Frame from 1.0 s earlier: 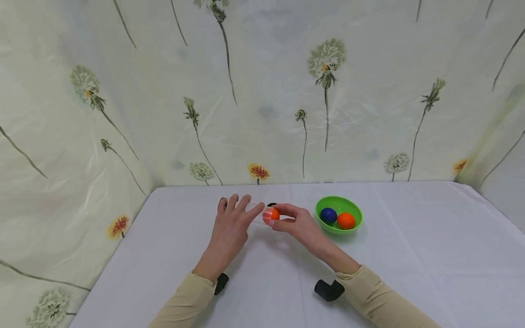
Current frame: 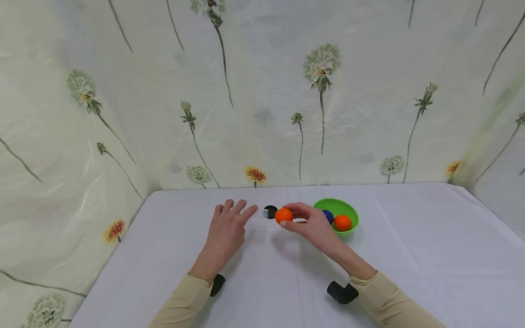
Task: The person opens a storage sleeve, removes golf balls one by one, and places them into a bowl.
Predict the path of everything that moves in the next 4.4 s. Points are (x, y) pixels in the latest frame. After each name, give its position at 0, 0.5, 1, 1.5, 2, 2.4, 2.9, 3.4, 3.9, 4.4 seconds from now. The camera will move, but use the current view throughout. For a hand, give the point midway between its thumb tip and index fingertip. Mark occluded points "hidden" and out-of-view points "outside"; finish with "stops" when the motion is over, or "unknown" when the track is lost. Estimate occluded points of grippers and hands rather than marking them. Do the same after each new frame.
clear plastic storage sleeve: (245, 217) (244, 217) (243, 217) (243, 219) (244, 219) (244, 219) (244, 218) (242, 212) (237, 207) (235, 205)
orange golf ball: (284, 217) (307, 200) (329, 200) (336, 201) (337, 205) (334, 212) stops
right hand: (291, 213) (313, 199) (334, 197) (342, 199) (343, 202) (344, 202) (340, 201) (329, 203) stops

